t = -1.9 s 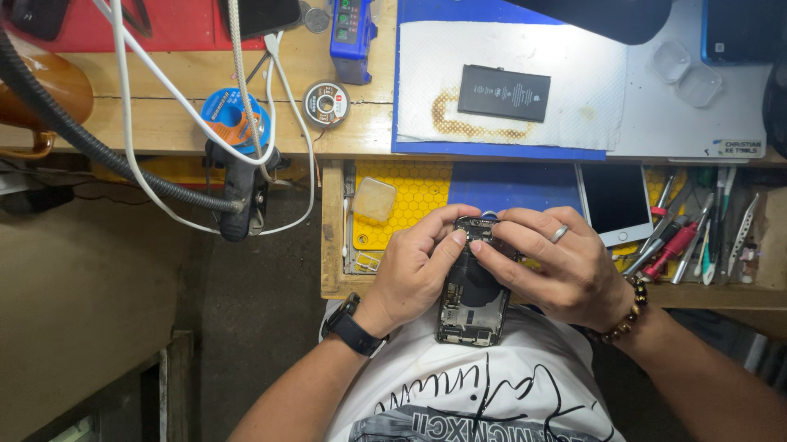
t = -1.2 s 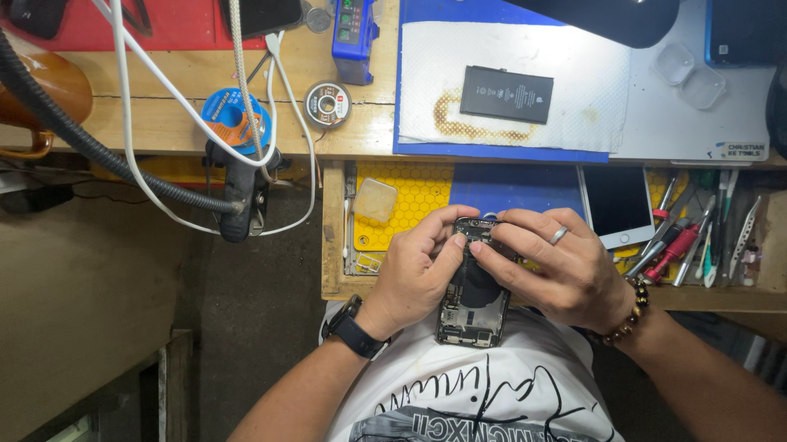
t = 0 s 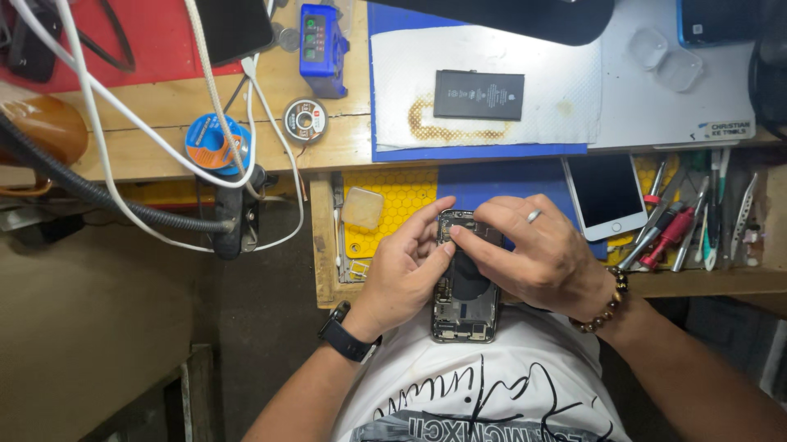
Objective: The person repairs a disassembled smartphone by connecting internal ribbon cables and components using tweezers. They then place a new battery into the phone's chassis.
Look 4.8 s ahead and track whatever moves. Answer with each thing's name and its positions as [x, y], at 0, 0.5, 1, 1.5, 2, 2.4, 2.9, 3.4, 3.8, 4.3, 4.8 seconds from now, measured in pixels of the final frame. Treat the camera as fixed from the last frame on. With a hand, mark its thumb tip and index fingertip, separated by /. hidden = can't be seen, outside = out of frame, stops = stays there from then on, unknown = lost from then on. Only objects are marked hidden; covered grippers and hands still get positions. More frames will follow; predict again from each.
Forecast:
curved metal tweezers: hidden hidden hidden hidden hidden hidden [545, 234] [537, 237] [528, 237] [504, 246] [503, 245]
right hand: [477, 255]/[459, 231] [485, 231]/[493, 183] [481, 227]/[478, 202] [473, 229]/[474, 207] [481, 232]/[489, 211] [501, 216]/[507, 213] [544, 234]/[546, 217] [531, 236]/[539, 231] [529, 248]/[531, 234] [516, 259]/[508, 242] [515, 256]/[508, 241]

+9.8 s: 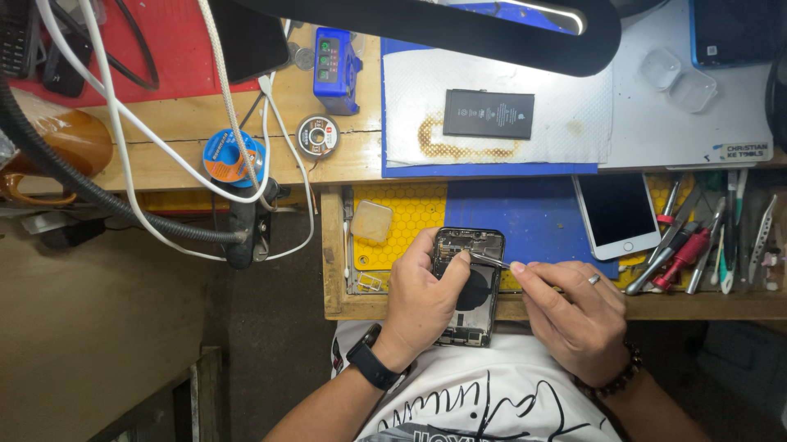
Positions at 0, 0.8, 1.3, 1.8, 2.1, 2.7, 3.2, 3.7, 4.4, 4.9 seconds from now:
curved metal tweezers: [514, 268] [547, 258] [546, 259] [523, 244] [516, 246] [516, 245] [521, 244] [510, 248] [517, 246] [520, 241]
left hand: [468, 252]/[466, 232] [464, 245]/[461, 224] [461, 249]/[459, 218] [472, 266]/[471, 225] [473, 269]/[474, 228] [473, 271]/[474, 233] [472, 272]/[476, 230] [470, 279]/[480, 241] [484, 276]/[493, 239] [473, 267]/[478, 231]
right hand: [522, 281]/[516, 264] [541, 259]/[547, 243] [534, 259]/[538, 243] [499, 265]/[493, 248] [495, 263]/[483, 247] [494, 265]/[486, 255] [499, 262]/[486, 254] [492, 272]/[476, 266] [499, 274]/[485, 269] [491, 264]/[484, 257]

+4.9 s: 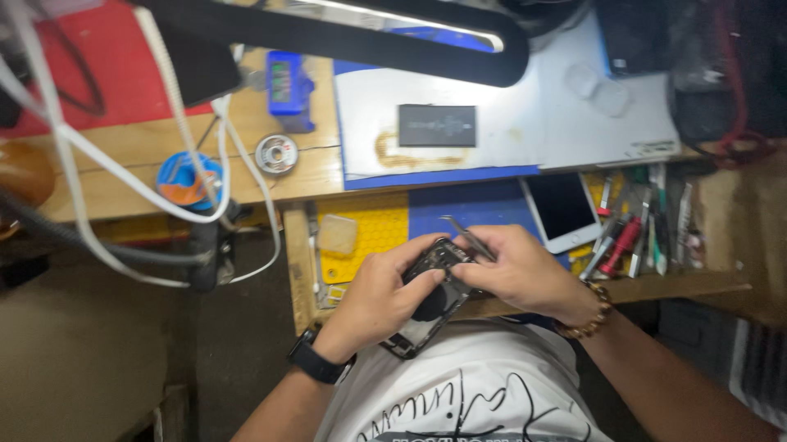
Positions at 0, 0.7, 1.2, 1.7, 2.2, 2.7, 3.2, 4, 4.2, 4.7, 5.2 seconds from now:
open smartphone chassis: [425, 298] [430, 292] [431, 292] [433, 293] [433, 290] [432, 285] [436, 280] [429, 276] [427, 273] [418, 271] [423, 259]
curved metal tweezers: [480, 247] [479, 245] [478, 241] [476, 242] [490, 243] [494, 241] [493, 239] [483, 236] [486, 234] [498, 251] [490, 271]
left hand: [439, 275]/[440, 240] [426, 263]/[438, 236] [422, 271]/[439, 247] [425, 278]/[439, 252] [419, 274]/[437, 245] [415, 275]/[432, 239] [419, 273]/[430, 235] [413, 268]/[419, 231] [412, 268]/[418, 231] [402, 266]/[405, 232] [386, 268]/[405, 233]
right hand: [455, 271]/[449, 265] [451, 259]/[442, 249] [450, 257]/[442, 251] [447, 260]/[443, 256] [458, 250]/[448, 241] [465, 246]/[455, 233] [455, 254]/[451, 229] [446, 249]/[452, 208] [444, 248]/[444, 211] [463, 252]/[457, 241] [456, 283]/[450, 280]

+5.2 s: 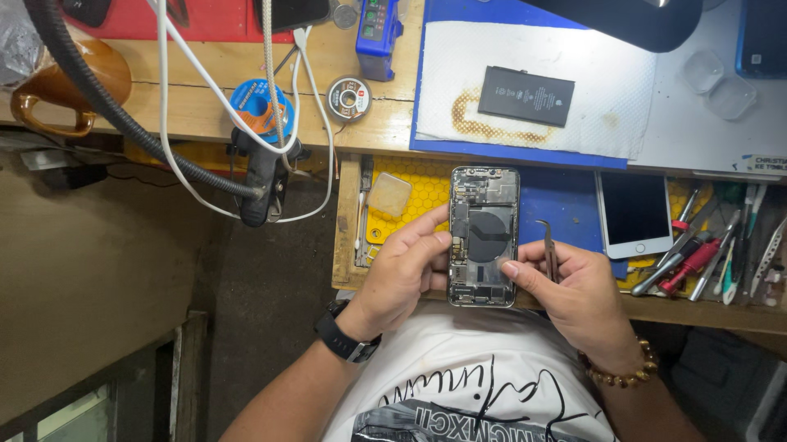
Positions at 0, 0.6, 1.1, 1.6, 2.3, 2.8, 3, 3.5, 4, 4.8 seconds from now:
left hand: [447, 237]/[470, 205] [458, 259]/[468, 211] [460, 256]/[470, 209] [462, 259]/[469, 210] [468, 258]/[469, 209] [469, 258]/[470, 209] [469, 257]/[466, 208] [470, 257]/[469, 208] [468, 258]/[467, 207] [465, 229]/[468, 222]

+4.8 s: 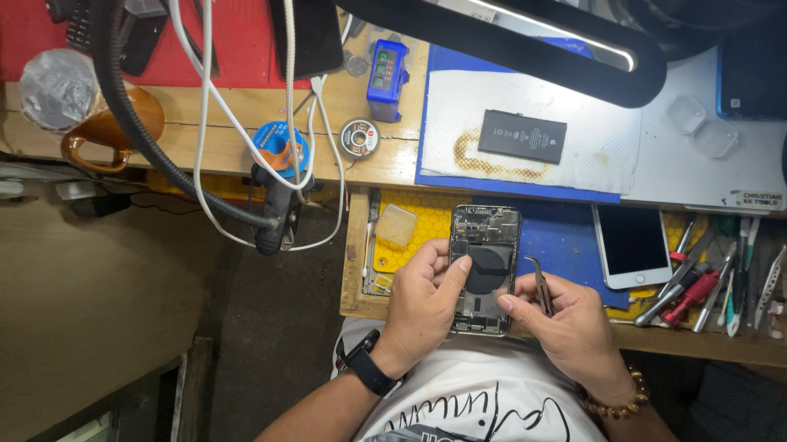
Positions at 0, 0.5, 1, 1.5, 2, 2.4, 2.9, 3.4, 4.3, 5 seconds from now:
open smartphone chassis: [482, 270] [479, 276] [477, 283] [477, 284] [463, 265] [462, 255] [464, 244] [462, 235] [463, 235] [482, 249]
curved metal tweezers: [545, 296] [543, 297] [543, 299] [544, 299] [556, 259] [549, 267] [549, 267] [549, 267] hidden hidden
black phone battery: [523, 136] [523, 136] [523, 136] [523, 136] [523, 136] [523, 136] [524, 132] [518, 227] [492, 243] [517, 259]
left hand: [467, 261]/[471, 254] [461, 252]/[463, 261] [453, 241]/[450, 265] [451, 243]/[456, 256] [435, 232]/[448, 226] [436, 226]/[447, 217] [451, 249]/[443, 209] [455, 246]/[440, 207] [456, 249]/[445, 215] [467, 256]/[469, 222]
right hand: [507, 301]/[504, 299] [507, 305]/[503, 301] [508, 310]/[502, 307] [510, 310]/[504, 307] [543, 263]/[545, 236] [539, 234]/[543, 221] [538, 162]/[555, 114] [521, 264]/[547, 231] [500, 277]/[525, 253] [507, 228]/[502, 216]

